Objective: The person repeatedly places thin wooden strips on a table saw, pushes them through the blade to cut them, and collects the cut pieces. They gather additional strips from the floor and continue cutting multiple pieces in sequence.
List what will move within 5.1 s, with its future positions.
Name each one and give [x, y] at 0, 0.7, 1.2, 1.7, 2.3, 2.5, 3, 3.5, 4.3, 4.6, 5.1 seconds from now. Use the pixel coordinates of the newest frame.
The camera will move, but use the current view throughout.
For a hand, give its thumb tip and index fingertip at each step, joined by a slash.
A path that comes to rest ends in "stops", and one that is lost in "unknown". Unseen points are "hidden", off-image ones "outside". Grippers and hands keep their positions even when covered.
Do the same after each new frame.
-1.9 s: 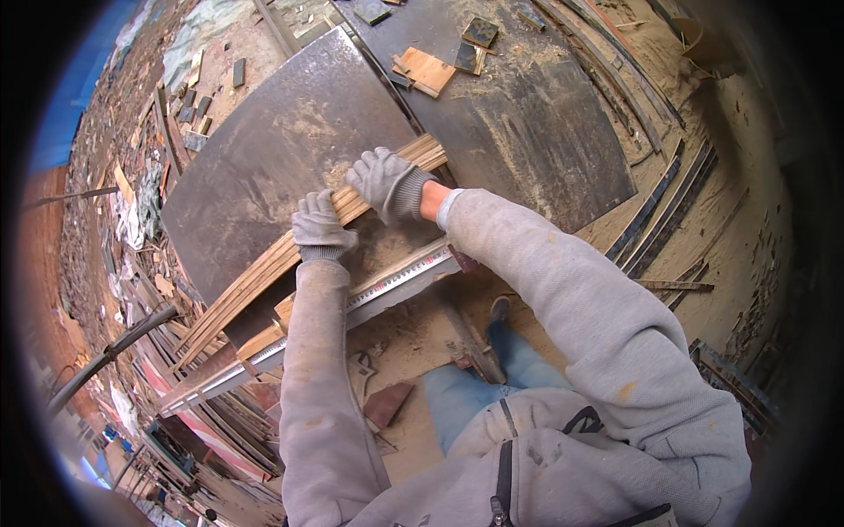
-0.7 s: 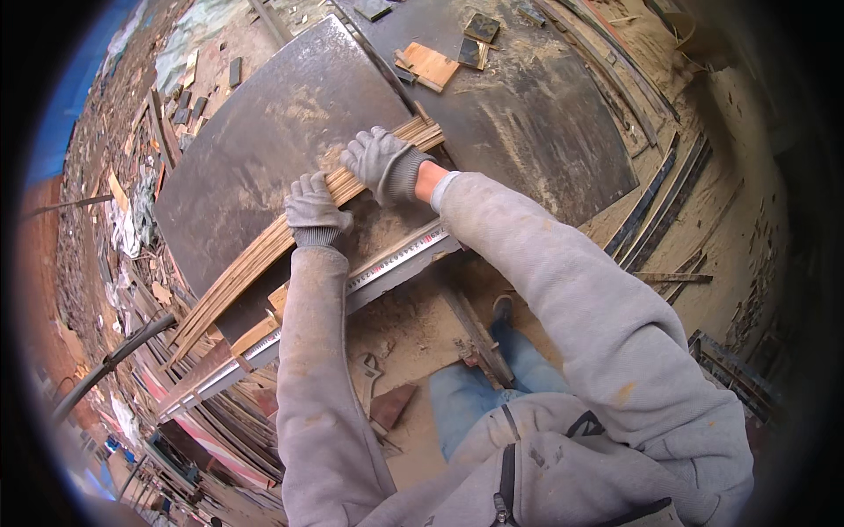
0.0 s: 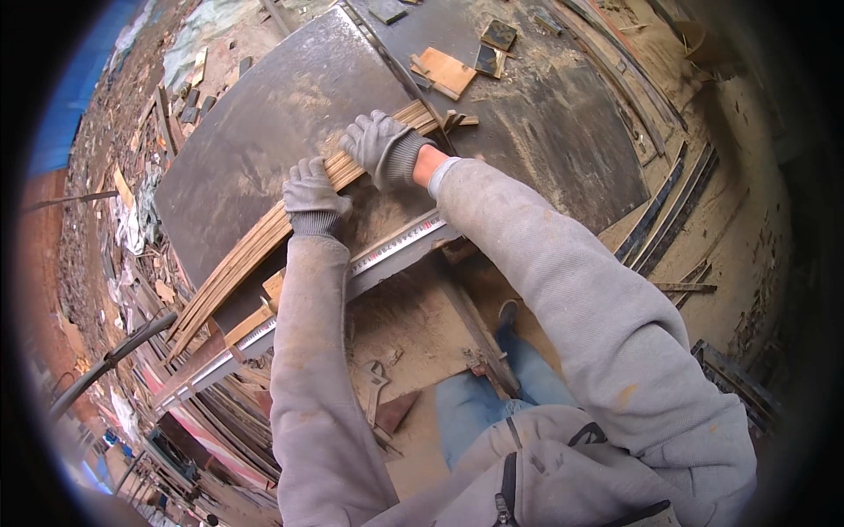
bundle of thin wooden strips: [298, 206] [375, 311] [472, 303] [350, 302] [603, 352] [605, 360] [597, 374] [588, 379] [587, 375] [585, 376] [586, 383]
sliding metal saw table with ruler fence: [290, 161] [353, 315] [460, 467] [460, 467] [460, 467] [460, 467] [460, 467] [460, 467] [460, 467] [460, 467] [477, 476]
left hand: [341, 192]/[319, 161] [451, 295]/[400, 279] [453, 265]/[431, 261] [437, 299]/[405, 277] [592, 395]/[551, 386] [611, 390]/[570, 375] [518, 431]/[507, 414] [510, 434]/[500, 418] [488, 436]/[477, 420] [500, 435]/[483, 417] [525, 419]/[511, 410]
right hand: [375, 170]/[360, 145] [476, 267]/[465, 250] [526, 306]/[523, 282] [480, 347]/[503, 247] [687, 305]/[672, 294] [701, 305]/[687, 296] [695, 298]/[680, 292] [691, 305]/[675, 299] [632, 339]/[619, 327] [631, 342]/[623, 332] [659, 337]/[652, 327]

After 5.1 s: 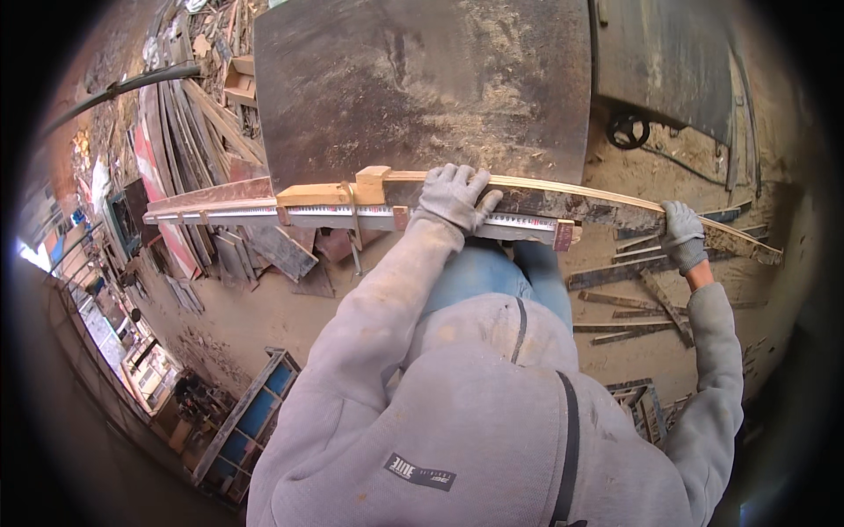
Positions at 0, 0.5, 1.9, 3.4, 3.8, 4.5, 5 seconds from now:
bundle of thin wooden strips: [580, 204] [552, 8] outside [630, 30] [652, 106] [570, 117] [545, 133]
cut stack of dark wooden strips: hidden hidden hidden outside [485, 67] outside outside
sliding metal saw table with ruler fence: [422, 92] outside outside outside [404, 82] stops
left hand: [495, 194]/[483, 175] outside outside outside [469, 108]/[445, 93] [430, 72]/[415, 80] [366, 129]/[371, 121]
right hand: [669, 220]/[664, 200] [627, 35]/[617, 20] outside [629, 34]/[625, 24] [654, 107]/[654, 94] [517, 116]/[515, 109] [589, 132]/[580, 102]

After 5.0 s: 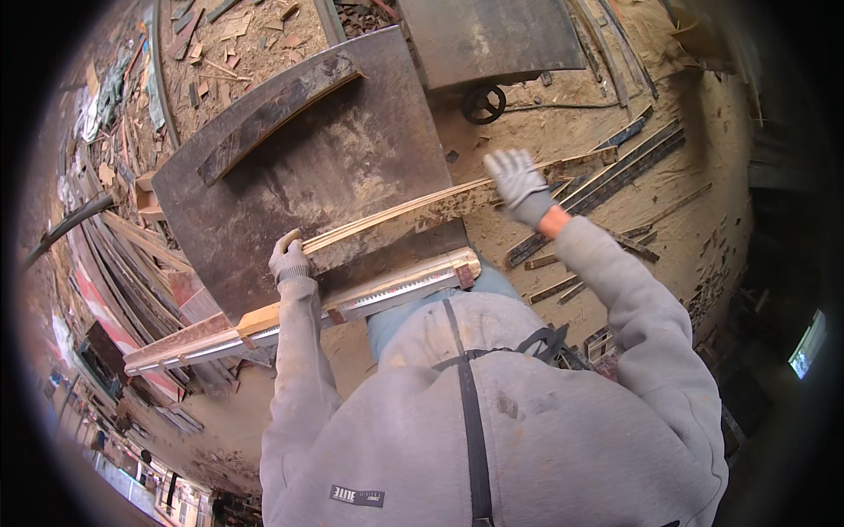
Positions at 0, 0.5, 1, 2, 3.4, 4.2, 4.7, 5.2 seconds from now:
bundle of thin wooden strips: [455, 202] [464, 236] [471, 245] [461, 228] outside outside [529, 23] [555, 111]
cut stack of brown wooden strips: hidden hidden hidden hidden hidden hidden outside [342, 108]
sliding metal saw table with ruler fence: [316, 171] [316, 171] [316, 171] [316, 171] outside outside outside [287, 61]
left hand: [295, 241]/[296, 230] [348, 248]/[339, 254] [399, 278]/[383, 257] [388, 265]/[370, 233] [308, 9]/[294, 10] [297, 49]/outside [311, 43]/outside [326, 143]/[310, 121]
right hand: [496, 188]/[482, 162] [535, 212]/[534, 205] [539, 223]/[533, 210] [519, 209]/[515, 201] outside outside [508, 20]/[507, 9] [536, 90]/[529, 77]

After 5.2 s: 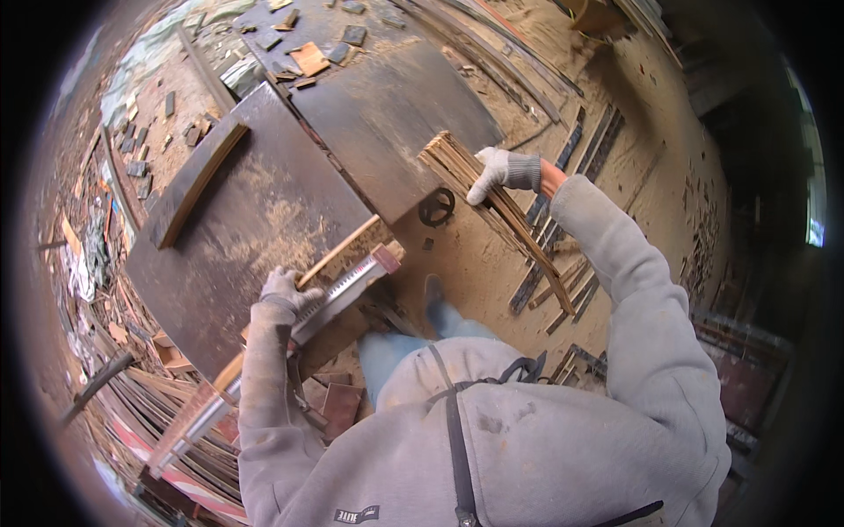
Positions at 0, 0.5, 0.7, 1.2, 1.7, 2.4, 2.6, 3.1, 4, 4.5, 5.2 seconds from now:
bundle of thin wooden strips: [494, 204] [507, 256] [513, 260] [495, 273] [439, 310] [436, 328] [430, 323] [438, 313] [458, 313] [453, 320] [450, 324]
cut stack of brown wooden strips: [323, 263] [311, 304] [307, 308] [288, 315] stops
sliding metal saw table with ruler fence: [257, 231] [315, 323] stops
left hand: [323, 297]/[300, 278] [311, 337]/[290, 319] [297, 327]/[276, 310] [308, 290]/[319, 282] [323, 338]/[320, 325] [352, 337]/[304, 321] [354, 337]/[345, 326] [359, 343]/[361, 340] [414, 354]/[404, 343] [414, 355]/[406, 344] [426, 374]/[394, 351]
right hand: [472, 196]/[462, 181] [493, 255]/[481, 235] [498, 264]/[490, 247] [472, 273]/[463, 256] [432, 336]/[416, 317] [429, 348]/[418, 333] [407, 363]/[404, 346] [453, 317]/[424, 296] [482, 290]/[467, 279] [480, 291]/[471, 284] [480, 296]/[471, 289]

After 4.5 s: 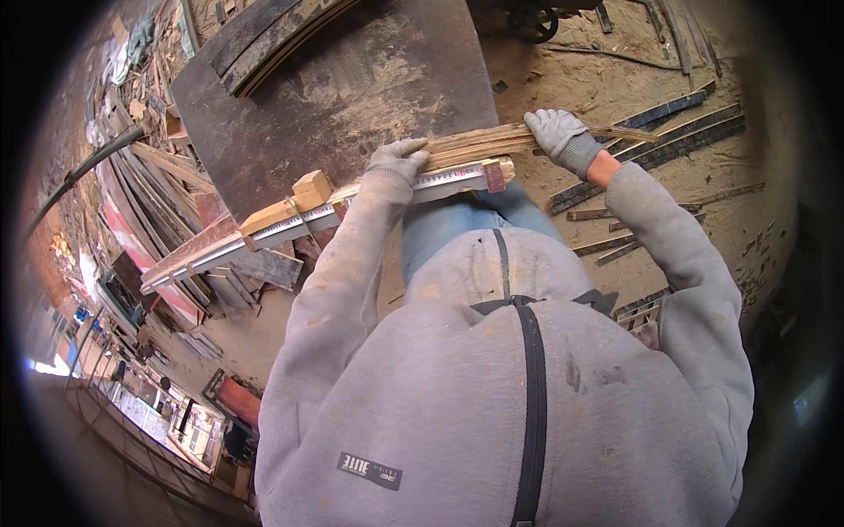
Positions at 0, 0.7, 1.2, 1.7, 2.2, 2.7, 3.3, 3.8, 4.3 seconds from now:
bundle of thin wooden strips: [491, 142] [484, 145] [492, 137] [494, 106] outside outside outside outside outside
sliding metal saw table with ruler fence: [336, 90] [336, 90] [336, 90] [336, 90] outside outside outside outside outside
left hand: [426, 156]/[423, 142] [428, 184]/[405, 143] [453, 180]/[431, 124] [452, 148]/[433, 95] outside outside outside outside outside
right hand: [536, 132]/[530, 120] [534, 137]/[527, 125] [530, 131]/[523, 120] [529, 103]/[524, 91] outside outside outside outside outside

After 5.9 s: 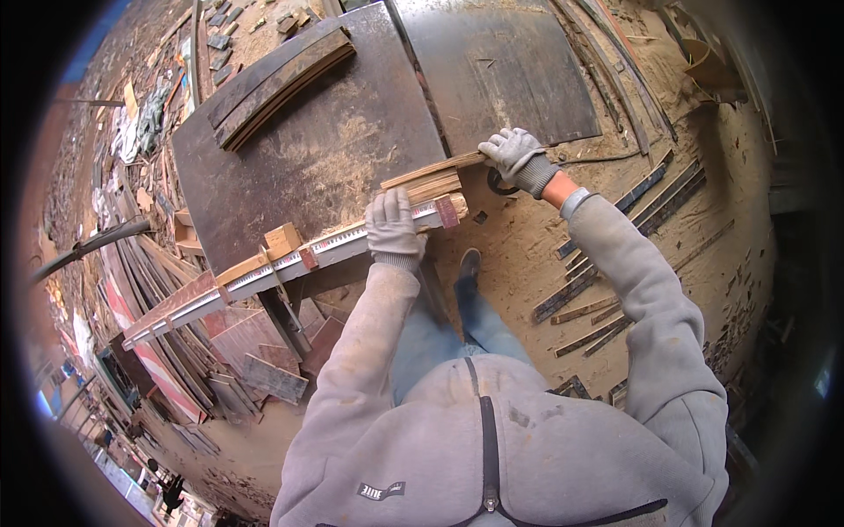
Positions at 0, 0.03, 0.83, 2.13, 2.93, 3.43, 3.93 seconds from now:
bundle of thin wooden strips: [425, 190] [421, 191] [427, 186] [383, 36] [422, 186] [424, 219] [424, 219]
short wooden strip: [448, 166] [445, 167] [458, 162] [491, 63] [447, 105] [434, 121] [420, 80]
sliding metal saw table with ruler fence: [310, 142] [306, 145] [309, 139] [295, 29] [313, 136] [323, 158] [323, 158]
left hand: [424, 233]/[398, 190] [423, 232]/[398, 190] [429, 226]/[399, 170] [374, 82]/[361, 30] [427, 223]/[404, 173] [416, 149]/[391, 113] [399, 103]/[384, 80]
right hand: [487, 160]/[483, 148] [486, 162]/[482, 149] [485, 159]/[479, 156] [504, 53]/[498, 77] [483, 108]/[477, 96] [468, 119]/[456, 93] [454, 82]/[441, 58]

